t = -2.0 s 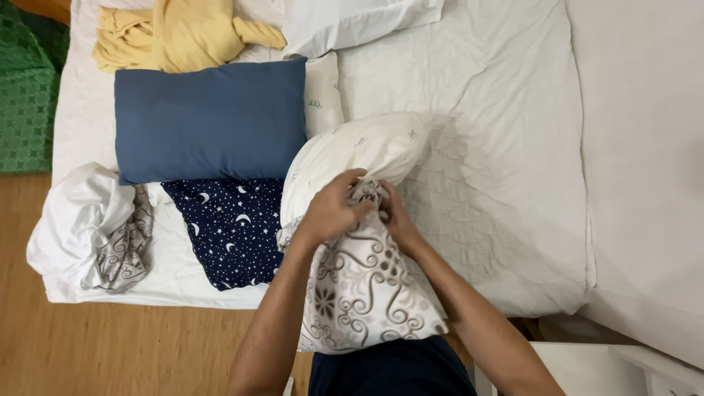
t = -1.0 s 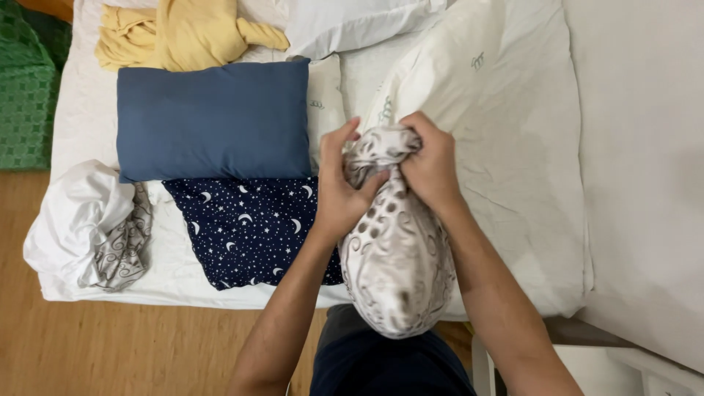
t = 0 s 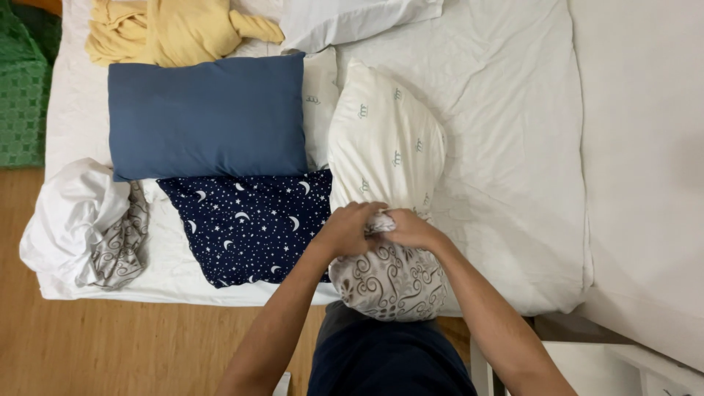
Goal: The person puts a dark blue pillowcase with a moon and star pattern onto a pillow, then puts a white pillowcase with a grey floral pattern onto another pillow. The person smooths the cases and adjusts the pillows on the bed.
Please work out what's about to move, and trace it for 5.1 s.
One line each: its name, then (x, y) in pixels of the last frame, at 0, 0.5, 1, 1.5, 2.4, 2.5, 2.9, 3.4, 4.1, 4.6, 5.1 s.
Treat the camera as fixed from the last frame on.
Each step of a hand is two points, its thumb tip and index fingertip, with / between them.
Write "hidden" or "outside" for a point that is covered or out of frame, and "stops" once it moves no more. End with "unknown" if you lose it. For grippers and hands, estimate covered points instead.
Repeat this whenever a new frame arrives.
white pillowcase with grey floral pattern: (387, 275) (381, 276) (383, 276) (368, 259) (361, 263) (361, 262) (390, 244) (376, 265) (357, 249) (372, 273) (368, 266)
cream pillow with small green logos: (385, 160) (382, 166) (378, 166) (378, 157) (375, 151) (373, 148) (415, 120) (416, 141) (386, 144) (367, 153) (349, 156)
left hand: (373, 245)/(379, 206) (342, 242)/(358, 233) (393, 245)/(394, 199) (353, 204)/(366, 184) (375, 205)/(387, 191) (376, 202)/(391, 184) (371, 161)/(381, 141) (393, 213)/(382, 173) (319, 177)/(321, 161) (360, 254)/(374, 193) (349, 214)/(355, 194)
right hand: (379, 232)/(376, 225) (402, 253)/(402, 223) (399, 227)/(389, 209) (410, 227)/(406, 207) (398, 216)/(401, 196) (404, 215)/(405, 191) (426, 175)/(425, 177) (412, 185)/(416, 184) (389, 237)/(393, 218) (402, 224)/(391, 208) (383, 233)/(394, 219)

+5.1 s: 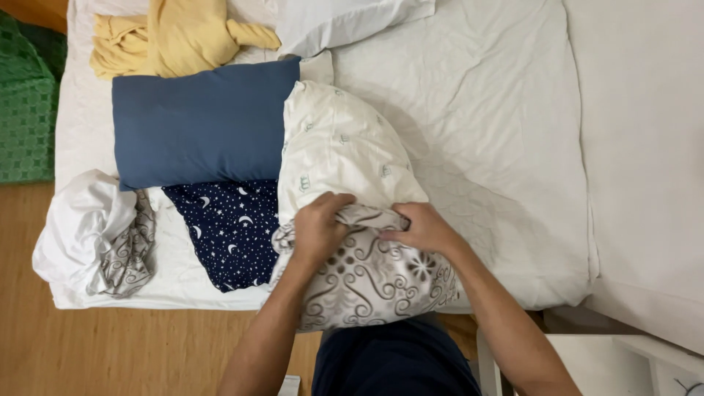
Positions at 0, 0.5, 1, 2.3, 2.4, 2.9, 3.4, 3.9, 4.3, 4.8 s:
white pillowcase with grey floral pattern: (368, 273) (372, 267) (386, 280) (399, 256) (390, 251) (389, 245) (440, 245) (508, 263) (508, 253) (494, 256)
cream pillow with small green logos: (347, 165) (352, 168) (362, 177) (371, 161) (367, 158) (370, 152) (399, 168) (418, 185) (417, 180) (417, 186)
left hand: (348, 221)/(353, 202) (333, 221)/(343, 193) (385, 240)/(391, 225) (404, 223)/(404, 183) (392, 202)/(390, 185) (392, 189)/(398, 166) (406, 236)/(398, 203) (474, 244)/(485, 221) (506, 198)/(510, 184) (487, 209)/(475, 186)
right hand: (384, 239)/(394, 225) (430, 228)/(427, 212) (412, 230)/(412, 219) (441, 210)/(446, 207) (434, 233)/(438, 224) (398, 258)/(405, 236) (475, 258)/(478, 240) (543, 282)/(556, 266) (529, 273)/(590, 258) (517, 278)/(519, 271)

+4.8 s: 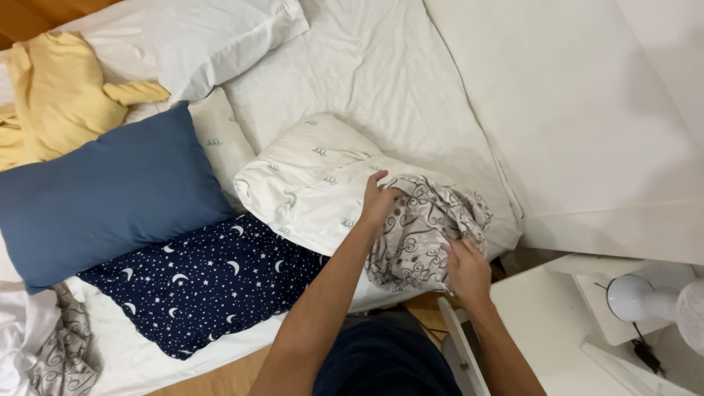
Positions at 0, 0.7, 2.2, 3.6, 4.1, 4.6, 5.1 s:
white pillowcase with grey floral pattern: (424, 233) (454, 241) (425, 227) (297, 225) (221, 288) (52, 356) outside
cream pillow with small green logos: (341, 189) (354, 190) (345, 197) (369, 243) stops
left hand: (403, 192)/(389, 174) (411, 229)/(413, 216) (411, 184)/(412, 168) (169, 229)/(181, 221) (132, 318)/(127, 300) (68, 374)/(60, 358) (5, 349)/(1, 349)
right hand: (448, 247)/(448, 240) (496, 258)/(500, 246) (457, 190)/(464, 195) (425, 193)/(408, 178) (264, 273)/(253, 260) (32, 327)/(20, 307) outside

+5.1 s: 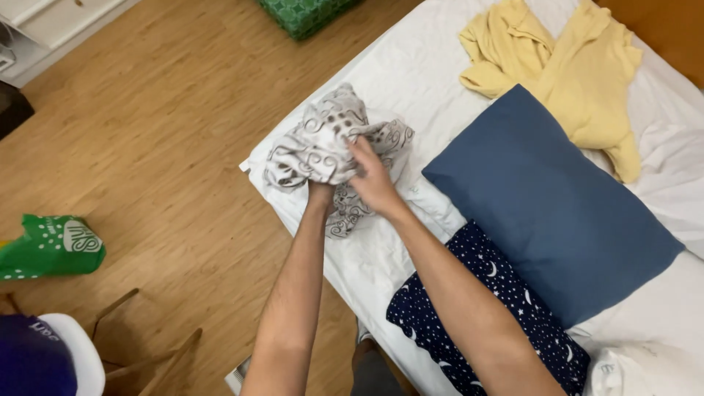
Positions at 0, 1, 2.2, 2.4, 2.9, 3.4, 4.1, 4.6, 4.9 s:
white pillowcase with grey floral pattern: (330, 143) (338, 180) stops
cream pillow with small green logos: (644, 372) (644, 372) outside outside (563, 351) (462, 291) (442, 290) (466, 251) (466, 251)
plain white pillowcase: (676, 181) (676, 181) (676, 181) (676, 181) (676, 181) (676, 181) (676, 181) (676, 181) (689, 215)
left hand: (339, 159)/(328, 147) (524, 318)/(522, 305) outside outside outside/(686, 372) (501, 338)/(493, 288) (625, 345)/(623, 302) (575, 306)/(587, 278) (563, 312)/(571, 288)
right hand: (345, 172)/(345, 133) outside/(603, 391) outside outside outside (526, 359)/(535, 339) (631, 332)/(623, 320) (653, 238)/(653, 230) (657, 204)/(636, 210)

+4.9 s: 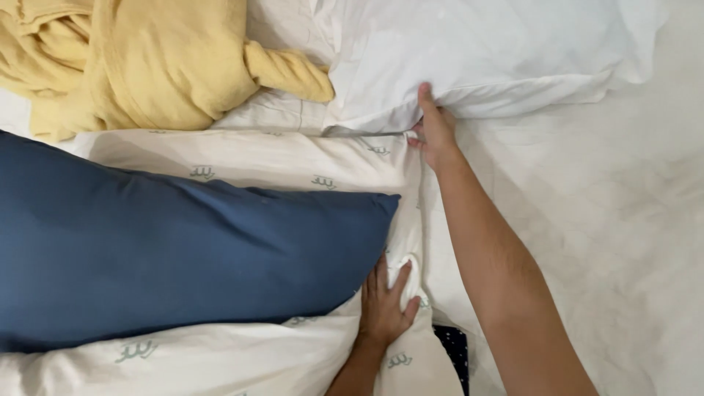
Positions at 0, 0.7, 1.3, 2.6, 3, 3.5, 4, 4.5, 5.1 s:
plain white pillowcase: (484, 55) (468, 63) (629, 149) outside outside outside hidden outside outside
left hand: (416, 299)/(407, 263) (420, 197)/(401, 147) (523, 214)/(549, 171) outside/(508, 368) outside outside outside outside outside
right hand: (423, 86)/(420, 101) (449, 122)/(441, 124) (600, 214)/(594, 189) outside outside outside outside outside outside

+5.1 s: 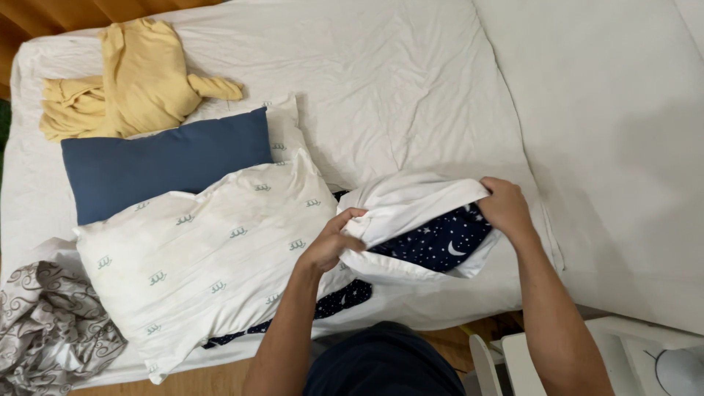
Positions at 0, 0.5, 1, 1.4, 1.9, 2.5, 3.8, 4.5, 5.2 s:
plain white pillowcase: (412, 207) (405, 220) (404, 208) (403, 209) (395, 216) (402, 229) (402, 227) (412, 222) (402, 223)
navy moon and star pillow: (435, 242) (438, 261) (425, 248) (405, 257) (411, 285) (402, 297) (404, 296) (413, 290) (414, 295)
left hand: (360, 247)/(368, 216) (350, 254)/(347, 215) (374, 218)/(381, 210) (379, 214)/(384, 211) (392, 260)/(399, 245) (376, 249)/(386, 252) (429, 286)/(432, 286) (415, 264)/(423, 259) (443, 260)/(444, 227)
right hand: (483, 198)/(477, 194) (469, 212)/(456, 221) (454, 218)/(446, 195) (417, 229)/(416, 227) (414, 235)/(402, 244) (453, 278)/(443, 276) (446, 219)/(447, 229) (438, 262)/(436, 254) (445, 218)/(431, 223)

